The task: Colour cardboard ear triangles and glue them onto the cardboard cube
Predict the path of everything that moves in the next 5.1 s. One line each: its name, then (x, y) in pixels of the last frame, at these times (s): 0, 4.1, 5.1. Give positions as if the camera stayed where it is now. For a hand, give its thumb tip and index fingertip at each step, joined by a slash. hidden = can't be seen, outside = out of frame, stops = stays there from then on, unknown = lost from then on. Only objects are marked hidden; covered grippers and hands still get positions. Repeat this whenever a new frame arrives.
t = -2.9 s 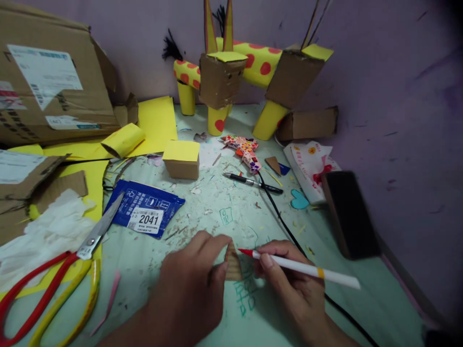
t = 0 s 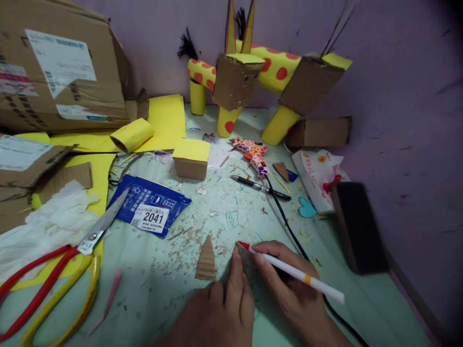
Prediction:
white marker with red tip: (292, 271) (296, 271) (302, 275)
left hand: (230, 298)/(244, 271) (212, 307)/(238, 269) (209, 303)/(238, 266)
right hand: (257, 257)/(249, 257) (266, 268)/(265, 280) (270, 268)/(265, 265)

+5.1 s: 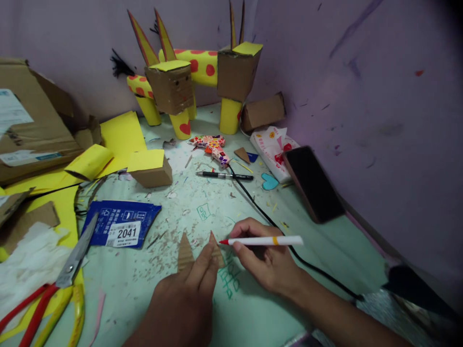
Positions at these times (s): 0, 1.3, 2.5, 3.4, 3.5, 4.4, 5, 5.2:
white marker with red tip: (262, 241) (264, 260) (270, 265) (272, 265) (269, 264) (268, 260) stops
right hand: (236, 244)/(232, 243) (240, 252)/(233, 258) (244, 258)/(240, 271) (244, 258)/(240, 273) (243, 257)/(239, 270) (240, 253)/(240, 267) stops

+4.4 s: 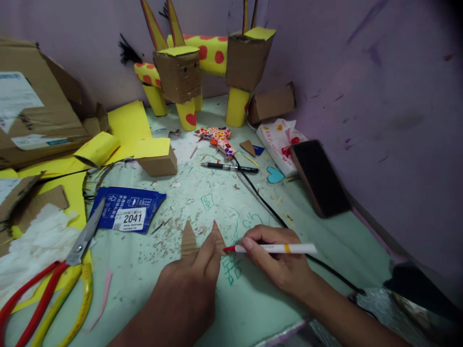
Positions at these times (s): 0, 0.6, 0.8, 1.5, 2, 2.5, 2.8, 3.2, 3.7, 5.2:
white marker with red tip: (271, 249) (268, 248) (270, 247) (269, 238) (286, 232) (275, 236) (274, 233) (264, 236) (263, 238) (264, 242)
left hand: (194, 283)/(221, 239) (194, 284)/(221, 240) (195, 284)/(220, 240) (195, 268)/(220, 240) (193, 271)/(220, 241) (195, 274)/(220, 239) (195, 285)/(221, 238) stops
right hand: (243, 240)/(242, 255) (241, 240)/(241, 255) (244, 238)/(243, 255) (244, 242)/(241, 251) (255, 234)/(246, 244) (246, 238)/(240, 248) (245, 235)/(240, 243) (237, 238)/(230, 241) (236, 240)/(231, 248) (237, 245)/(234, 258)

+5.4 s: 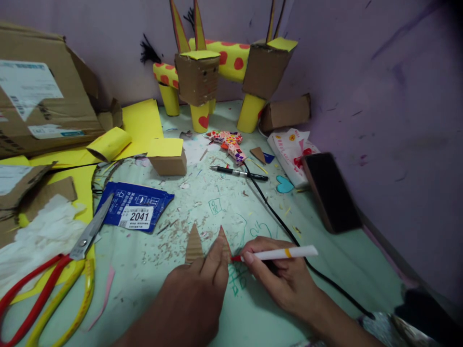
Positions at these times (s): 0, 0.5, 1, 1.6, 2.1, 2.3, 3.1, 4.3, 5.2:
white marker with red tip: (275, 254) (276, 251) (275, 254) (277, 254) (275, 254) (280, 247) (276, 251) (264, 248) (281, 249)
left hand: (197, 292)/(227, 247) (197, 290)/(227, 245) (198, 290)/(228, 245) (198, 291)/(228, 249) (198, 291)/(227, 251) (198, 288)/(227, 246) (215, 284)/(231, 259) (218, 279)/(231, 261) unknown
right hand: (246, 254)/(242, 267) (246, 254)/(243, 265) (247, 255)/(243, 269) (246, 252)/(239, 256) (246, 252)/(239, 255) (249, 248)/(244, 254) (250, 241)/(243, 237) (241, 244)/(232, 239) (252, 238)/(247, 240)

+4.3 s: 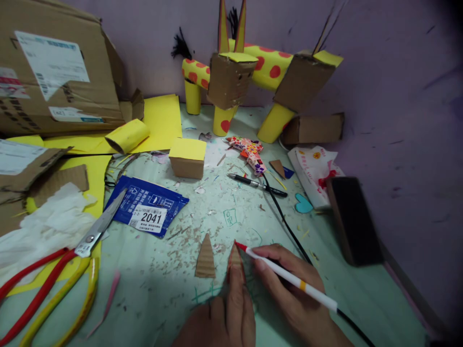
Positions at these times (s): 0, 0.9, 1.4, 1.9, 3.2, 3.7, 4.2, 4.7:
white marker with red tip: (287, 275) (307, 280) (300, 281) (303, 272) (292, 275) (299, 284) (314, 283) (292, 291)
right hand: (258, 264)/(249, 258) (273, 260)/(265, 261) (265, 265)/(259, 265) (267, 255)/(262, 253) (262, 263)/(254, 263) (265, 268)/(259, 274) (277, 263)/(271, 264) (255, 270)/(248, 271)

